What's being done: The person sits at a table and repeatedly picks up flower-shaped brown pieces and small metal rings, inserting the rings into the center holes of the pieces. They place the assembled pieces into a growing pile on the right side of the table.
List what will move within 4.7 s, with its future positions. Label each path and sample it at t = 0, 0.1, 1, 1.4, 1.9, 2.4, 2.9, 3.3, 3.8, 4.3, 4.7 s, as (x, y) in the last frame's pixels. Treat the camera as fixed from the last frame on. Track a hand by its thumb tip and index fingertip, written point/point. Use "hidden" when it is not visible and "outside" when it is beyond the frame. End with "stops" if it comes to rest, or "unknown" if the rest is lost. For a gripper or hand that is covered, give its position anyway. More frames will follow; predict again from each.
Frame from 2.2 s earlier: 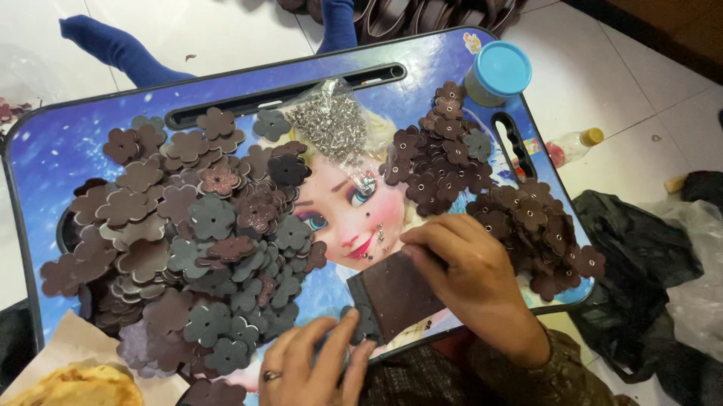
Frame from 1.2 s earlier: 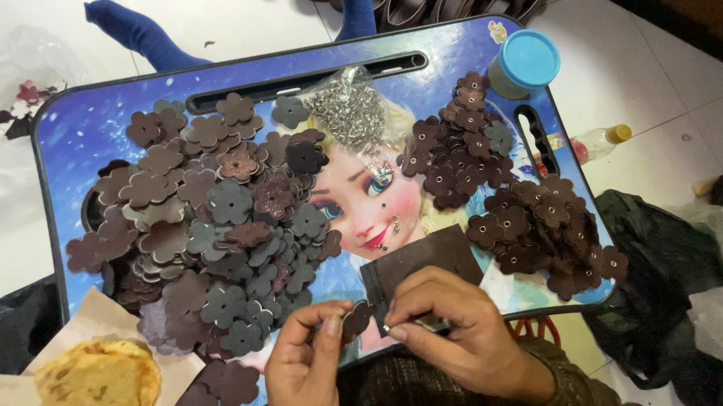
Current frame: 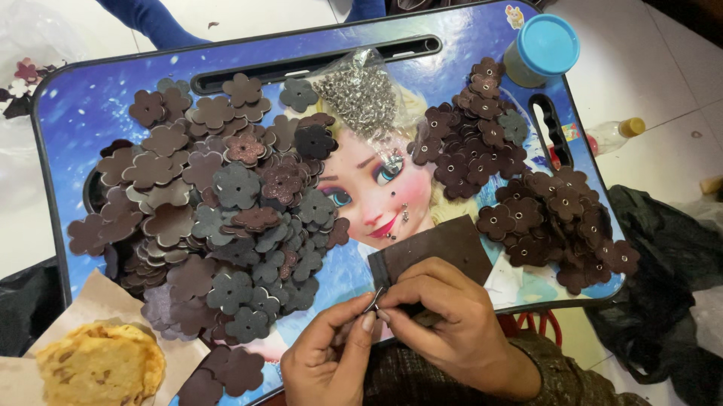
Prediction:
brown leather flower: (374, 301) (375, 302) (384, 314) (389, 318) (381, 316) (486, 128) stops
brown leather flower: hidden hidden hidden hidden hidden hidden (234, 360) (239, 357) (341, 305) (358, 298) (363, 291)
small metal eyelet: (377, 309) (378, 307) (384, 314) (390, 316) (382, 315) (488, 124) stops
small metal eyelet: hidden hidden hidden hidden hidden hidden hidden (393, 204) (391, 246) (364, 309) (364, 297)
left hand: (369, 321)/(367, 300) (370, 321)/(369, 300) (381, 323)/(370, 292) (387, 327)/(366, 285) (382, 317)/(354, 274) (230, 327)/(211, 308) (264, 329)/(234, 315) (251, 341)/(239, 334) (316, 316)/(317, 307) (355, 314)/(349, 293) (354, 310)/(357, 290)
right hand: (391, 312)/(391, 296) (390, 309)/(397, 291) (398, 321)/(391, 288) (395, 324)/(387, 283) (395, 320)/(380, 266) (481, 129)/(490, 107) (405, 207)/(406, 191) (398, 214)/(406, 207) (399, 255)/(407, 246) (376, 315)/(375, 301) (376, 302)/(377, 290)

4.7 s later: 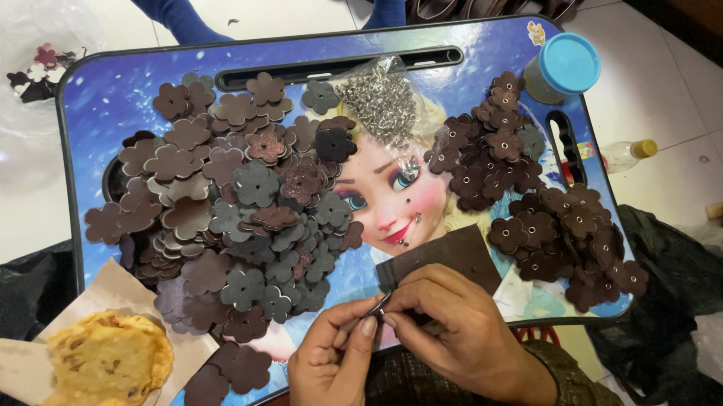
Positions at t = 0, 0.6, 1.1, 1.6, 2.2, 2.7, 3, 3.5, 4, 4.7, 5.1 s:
brown leather flower: (380, 306) (382, 307) (386, 328) (400, 334) (415, 331) (522, 136) (517, 135) hidden hidden hidden hidden
brown leather flower: hidden hidden hidden hidden hidden (255, 368) (248, 369) (239, 396) (378, 333) (340, 346) (229, 362)
small metal eyelet: (382, 312) (382, 308) (386, 328) hidden hidden (524, 139) hidden hidden hidden hidden hidden
small metal eyelet: hidden hidden hidden hidden hidden hidden hidden (411, 236) (412, 302) (412, 305) (403, 311)
left hand: (367, 323)/(370, 302) (373, 324)/(370, 301) (380, 338)/(375, 322) (380, 337)/(374, 329) (387, 339)/(381, 330) (277, 358)/(254, 338) (266, 362)/(240, 342) (260, 374)/(247, 374) (360, 329)/(344, 307) (334, 367)/(324, 342) (227, 391)/(221, 381)
right hand: (393, 318)/(396, 306) (393, 313)/(396, 301) (397, 338)/(400, 324) (407, 345)/(413, 329) (444, 328)/(448, 311) (529, 147)/(536, 137) (446, 240)/(443, 226) (418, 239)/(422, 232) (424, 307)/(417, 295) (423, 314)/(417, 299) (413, 318)/(409, 305)

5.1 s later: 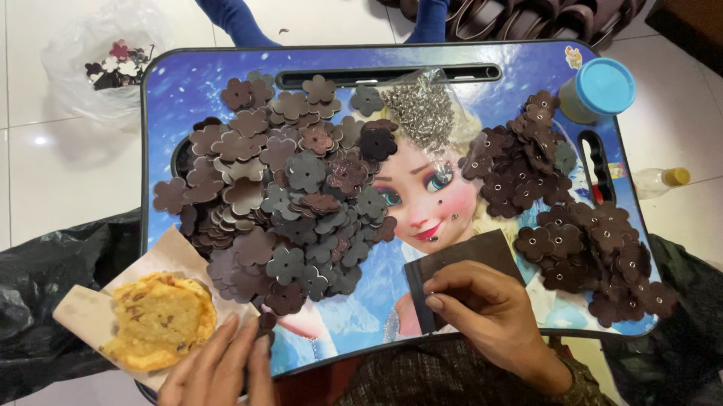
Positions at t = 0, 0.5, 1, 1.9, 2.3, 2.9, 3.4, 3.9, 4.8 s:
brown leather flower: (286, 265) (278, 263) (349, 293) (442, 294) (443, 287) (444, 294) (447, 296) (446, 299) (437, 313)
small metal eyelet: (428, 294) (427, 298) (439, 299) (468, 299) (457, 296) (453, 298) (450, 297) hidden hidden
left hand: (260, 351)/(257, 340) (283, 290)/(281, 262) (338, 299)/(346, 286) (431, 299)/(433, 281) (433, 304)/(430, 287) (433, 310)/(434, 295) (433, 306)/(436, 291) (444, 307)/(441, 290) (429, 310)/(429, 304)
right hand: (438, 302)/(434, 290) (436, 306)/(434, 291) (453, 305)/(451, 292) (480, 308)/(481, 295) (466, 305)/(470, 292) (464, 307)/(468, 299) (472, 306)/(470, 280) (464, 310)/(463, 275) (463, 316)/(463, 297)

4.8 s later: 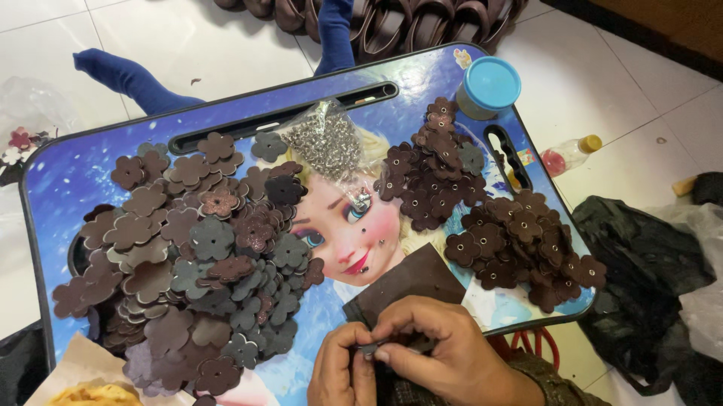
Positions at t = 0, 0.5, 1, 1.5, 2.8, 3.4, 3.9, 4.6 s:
brown leather flower: (371, 348) (477, 160) (450, 162) (418, 161) stops
brown leather flower: hidden hidden hidden (307, 385) (309, 344) (340, 329) (344, 338) (344, 335)
left hand: (364, 347)/(363, 340) (375, 352)/(357, 316) (374, 350)/(359, 319) (322, 367)/(307, 351) (293, 352)/(286, 332) (333, 350)/(326, 330) (335, 350)/(334, 335) (341, 353)/(332, 330)
right hand: (385, 353)/(382, 333) (494, 167)/(494, 147) (458, 163)/(465, 149) (427, 177)/(430, 157) (355, 331)/(352, 322) (354, 338)/(353, 325) (354, 336)/(347, 319) (354, 346)/(346, 311)

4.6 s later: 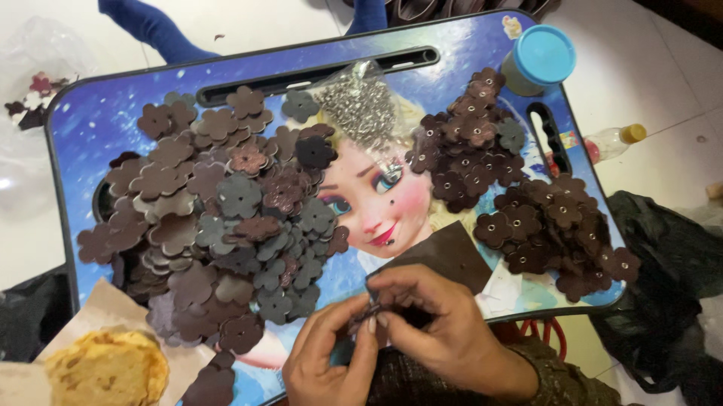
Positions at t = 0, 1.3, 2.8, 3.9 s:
brown leather flower: (374, 310) (522, 159) hidden hidden
left hand: (368, 328)/(361, 304) (359, 328)/(318, 283) (240, 330)/(210, 324) (250, 344)/(227, 345)
right hand: (385, 322)/(378, 285) (516, 155)/(530, 125) (385, 163)/(379, 159) (370, 306)/(364, 298)

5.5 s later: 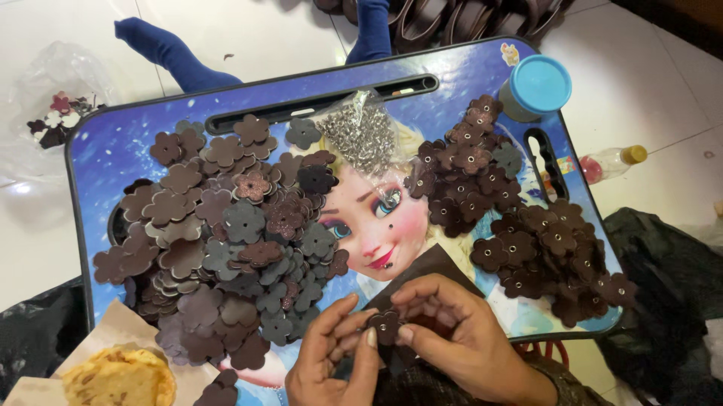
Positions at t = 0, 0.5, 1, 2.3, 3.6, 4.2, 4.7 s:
clear plastic bag of metal eyelets: (360, 134) (360, 134) (360, 134) (361, 107) (389, 152) stops
brown leather flower: (384, 327) (427, 337) (540, 269) hidden hidden hidden hidden
brown leather flower: hidden hidden hidden hidden (316, 256) (373, 251) (404, 243)
small metal eyelet: hidden hidden hidden hidden (386, 266) (394, 272) (426, 258)
left hand: (371, 337)/(346, 298) (412, 337)/(398, 301) (423, 316)/(406, 266) (308, 144)/(296, 96) (316, 271)/(292, 231) (361, 265)/(340, 223) (388, 259)/(371, 217)
right hand: (407, 336)/(399, 304) (447, 341)/(431, 305) (548, 283)/(551, 249) (383, 168)/(352, 115) (396, 273)/(401, 260) (406, 279)/(402, 267) (439, 265)/(435, 254)

